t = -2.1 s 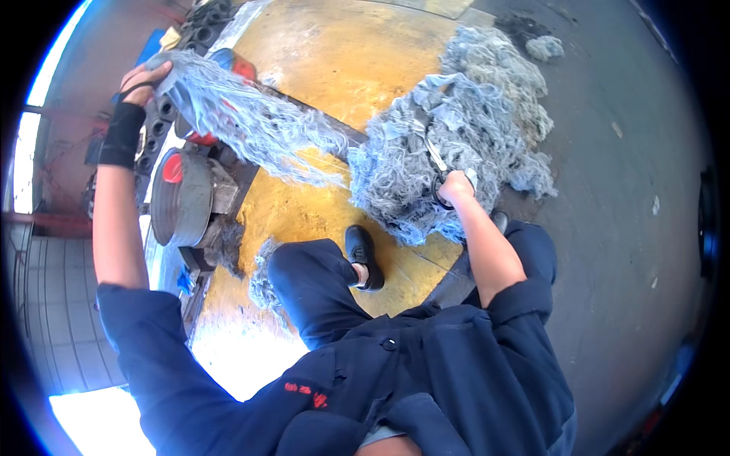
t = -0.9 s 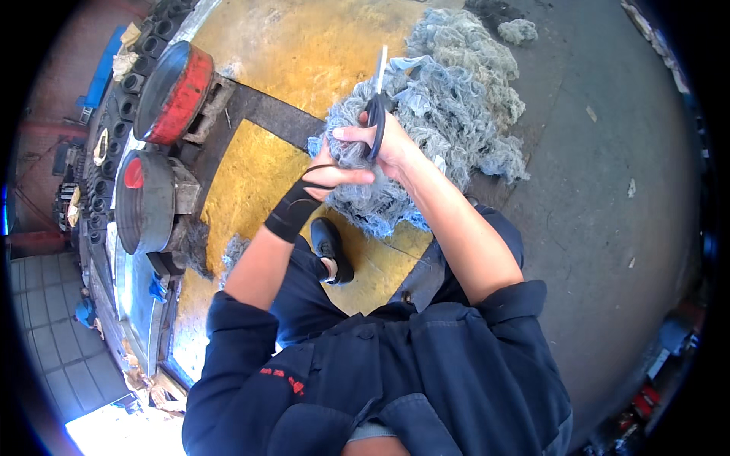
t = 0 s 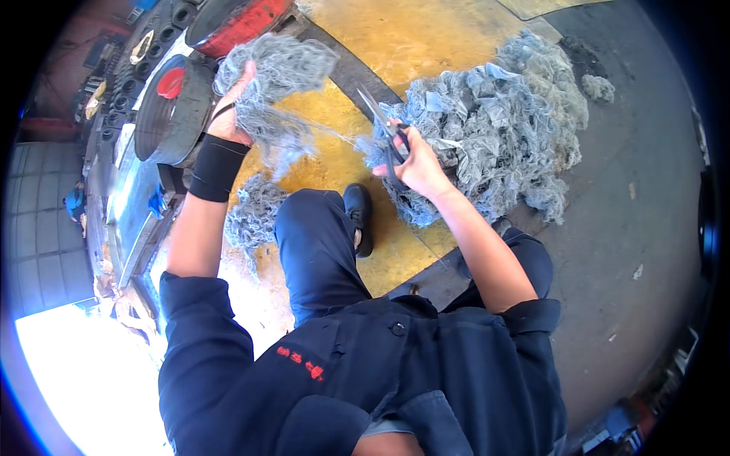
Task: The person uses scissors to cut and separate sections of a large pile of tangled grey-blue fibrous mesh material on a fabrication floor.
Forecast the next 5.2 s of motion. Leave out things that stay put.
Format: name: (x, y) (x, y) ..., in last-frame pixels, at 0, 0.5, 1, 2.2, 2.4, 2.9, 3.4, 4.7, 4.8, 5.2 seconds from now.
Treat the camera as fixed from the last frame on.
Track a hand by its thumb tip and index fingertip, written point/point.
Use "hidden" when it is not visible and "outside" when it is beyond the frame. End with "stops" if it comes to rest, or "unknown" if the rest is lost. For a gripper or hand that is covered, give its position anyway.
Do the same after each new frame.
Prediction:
black-handled scissors: (387, 130) (419, 131) (498, 129) (479, 125) (460, 126) (532, 108) (545, 102) (502, 109) (467, 147) (420, 176)
stringy grey-blue fiber clump: (277, 89) (213, 132) (168, 196) hidden hidden hidden hidden hidden hidden hidden
frayed blue fabric strip with fibers: hidden hidden hidden (418, 99) (416, 83) (400, 91) (423, 115) (421, 139) (413, 144) (402, 141)
left hand: (247, 67)/(272, 67) (179, 116)/(197, 117) (137, 186)/(148, 183) (425, 68)/(424, 68) (424, 61)/(423, 58) (324, 38)/(315, 46) (322, 78)/(318, 81) (410, 112)/(411, 108) (401, 111)/(403, 109) (387, 104)/(391, 106)
right hand: (376, 170)/(393, 129) (405, 160)/(422, 152) (474, 117)/(491, 119) (466, 136)/(491, 138) (435, 151)/(468, 149) (510, 118)/(520, 115) (536, 121)/(548, 119) (483, 117)/(497, 134) (453, 135)/(461, 168) (412, 172)/(415, 203)

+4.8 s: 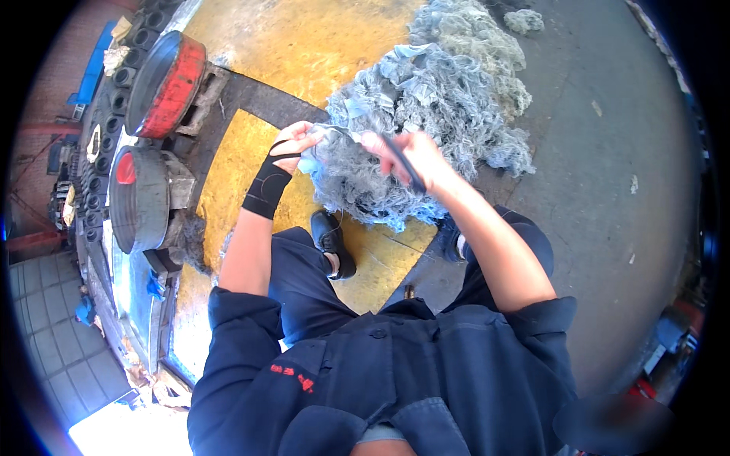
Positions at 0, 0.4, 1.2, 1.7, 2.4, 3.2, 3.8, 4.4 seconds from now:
black-handled scissors: (388, 148) (353, 194) (360, 191) (363, 181) stops
frayed blue fabric strip with fibers: (344, 162) (330, 165) (335, 161) (336, 163) (330, 170) (332, 173) (332, 177) (333, 179)
left hand: (320, 136)/(323, 131) (302, 135)/(308, 135) (314, 134)/(323, 135) (329, 163)/(333, 130) (326, 154)/(331, 145) (333, 155)/(337, 154) (331, 154)/(334, 150) (335, 162)/(339, 160)
right hand: (365, 144)/(393, 170) (340, 195)/(361, 220) (345, 195)/(366, 214) (349, 182)/(368, 212) (354, 180)/(388, 214) (353, 178)/(376, 211) stops

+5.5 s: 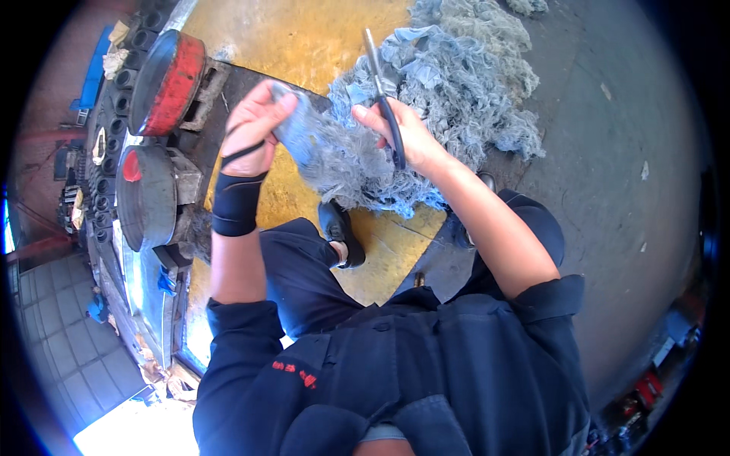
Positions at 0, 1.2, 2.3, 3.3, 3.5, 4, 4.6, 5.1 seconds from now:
black-handled scissors: (381, 98) (384, 76) (466, 49) (462, 58) (460, 52) (392, 60) (399, 68) (418, 96)
frayed blue fabric strip with fibers: (317, 142) (278, 121) (165, 294) hidden hidden hidden hidden hidden
tangled grey-blue fiber tuft: hidden hidden hidden (389, 139) (360, 124) (296, 10) (361, 82) (196, 186)
left hand: (286, 100)/(290, 93) (258, 138)/(262, 113) (156, 289)/(160, 286) (399, 159)/(397, 150) (336, 85)/(349, 77) outside (361, 80)/(371, 67) (174, 198)/(171, 189)
right hand: (352, 114)/(367, 122) (356, 93)/(360, 104) (435, 55)/(448, 58) (435, 48)/(458, 66) (434, 53)/(459, 72) (364, 83)/(390, 74) (363, 98)/(363, 84) (388, 98)/(399, 91)

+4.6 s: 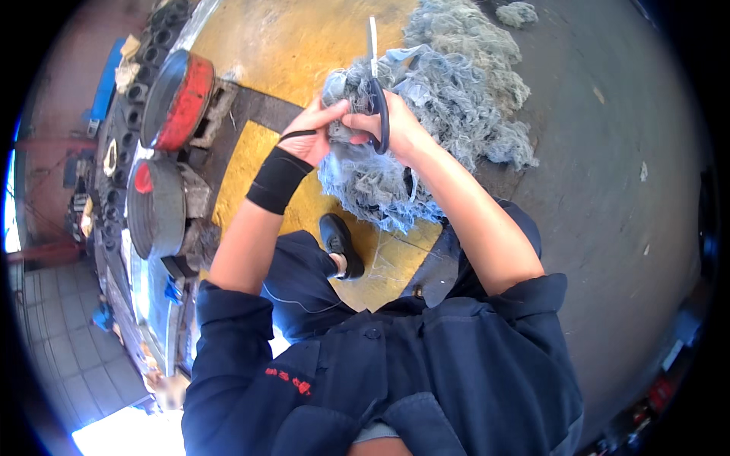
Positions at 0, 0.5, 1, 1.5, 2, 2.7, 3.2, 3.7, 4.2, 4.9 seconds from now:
black-handled scissors: (375, 89) (397, 113) (397, 97) (410, 89) (459, 89) (517, 82) (484, 70) (448, 54) (377, 62) hidden
tangled grey-blue fiber tuft: (346, 103) (203, 199) (246, 267) hidden hidden hidden hidden hidden hidden hidden
wide frayed pale blue fabric piece: hidden hidden hidden hidden hidden (407, 150) (388, 92) (350, 42) (291, 93) (306, 15)
left hand: (343, 102)/(353, 89) (182, 209)/(180, 201) (209, 262)/(211, 257) (281, 293)/(284, 288) (311, 86)/(310, 89) (419, 183)/(408, 182) (340, 20)/(342, 34) outside (195, 74)/(213, 72) (301, 117)/(293, 114)
right hand: (344, 117)/(346, 105) (370, 116)/(381, 110) (379, 120)/(393, 112) (387, 100)/(400, 92) (439, 69)/(441, 75) (486, 75)/(492, 78) (465, 71)/(476, 71) (428, 75)/(453, 71) (375, 82)/(388, 71) unknown

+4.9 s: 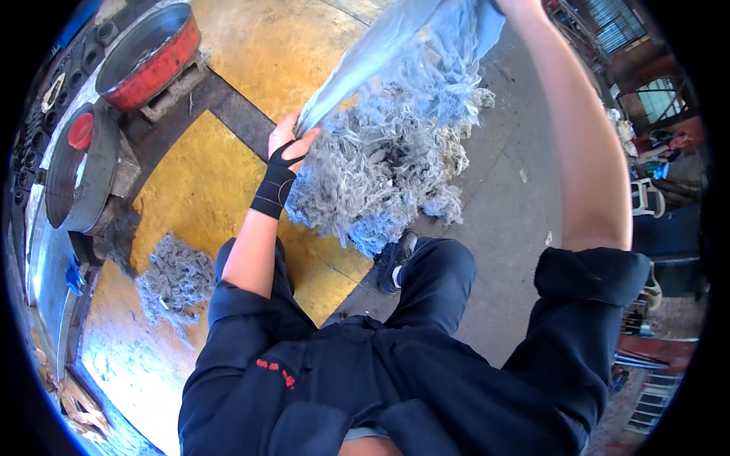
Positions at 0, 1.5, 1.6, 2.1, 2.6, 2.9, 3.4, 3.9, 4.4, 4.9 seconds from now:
black-handled scissors: hidden (375, 74) (386, 69) (438, 59) (448, 69) (406, 133) (363, 143) (395, 152) (371, 121) (370, 149)
wide frayed pale blue fabric piece: (394, 51) (371, 125) (377, 122) (402, 121) (393, 126) (351, 150) (340, 140) (332, 151) (314, 162) (293, 156)
left hand: (317, 128)/(306, 122) (368, 146)/(355, 131) (373, 154)/(360, 140) (375, 160)/(368, 162) (367, 186)/(370, 182) (336, 135)/(342, 135) (327, 138)/(339, 135) (284, 121)/(293, 117) (290, 138)/(293, 143) (274, 97)/(268, 105)
right hand: outside (373, 89)/(386, 86) (379, 85)/(391, 84) (435, 74)/(446, 78) (424, 82)/(429, 83) (376, 150)/(397, 150) (354, 164)/(365, 158) (383, 175)/(392, 168) (354, 150)/(359, 129) (363, 170)/(365, 151)

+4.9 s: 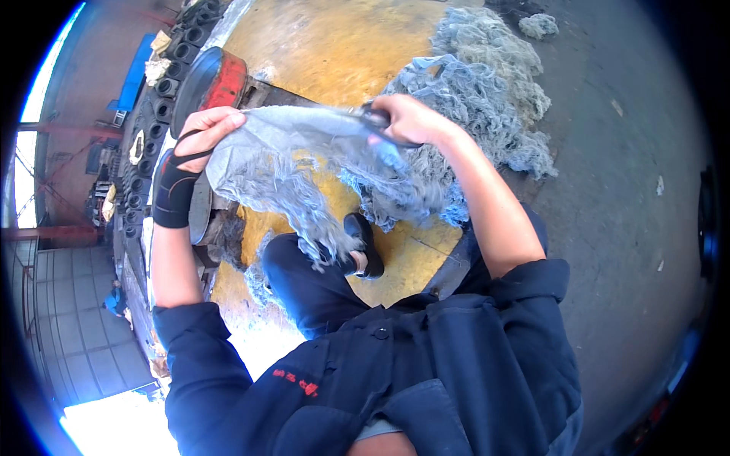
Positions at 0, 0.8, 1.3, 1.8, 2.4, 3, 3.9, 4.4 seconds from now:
black-handled scissors: (374, 119) (411, 64) (404, 73) (432, 108) (377, 174) (376, 168) (373, 168) (371, 164)
wide frayed pale blue fabric piece: (285, 154) (375, 130) (390, 134) (388, 150) (367, 142) (369, 142) (360, 146) (361, 147)
left hand: (241, 120)/(245, 126) (318, 170)/(309, 160) (387, 155)/(389, 148) (359, 153)/(364, 159) (339, 137)/(344, 143) (348, 149)/(349, 142) (344, 147)/(342, 135) (350, 152)/(347, 136)
right hand: (370, 141)/(373, 121) (420, 84)/(430, 68) (413, 93)/(422, 76) (429, 129)/(446, 123) (367, 178)/(392, 203) (368, 162)/(378, 200) (368, 166)/(385, 200) (370, 162)/(389, 195)

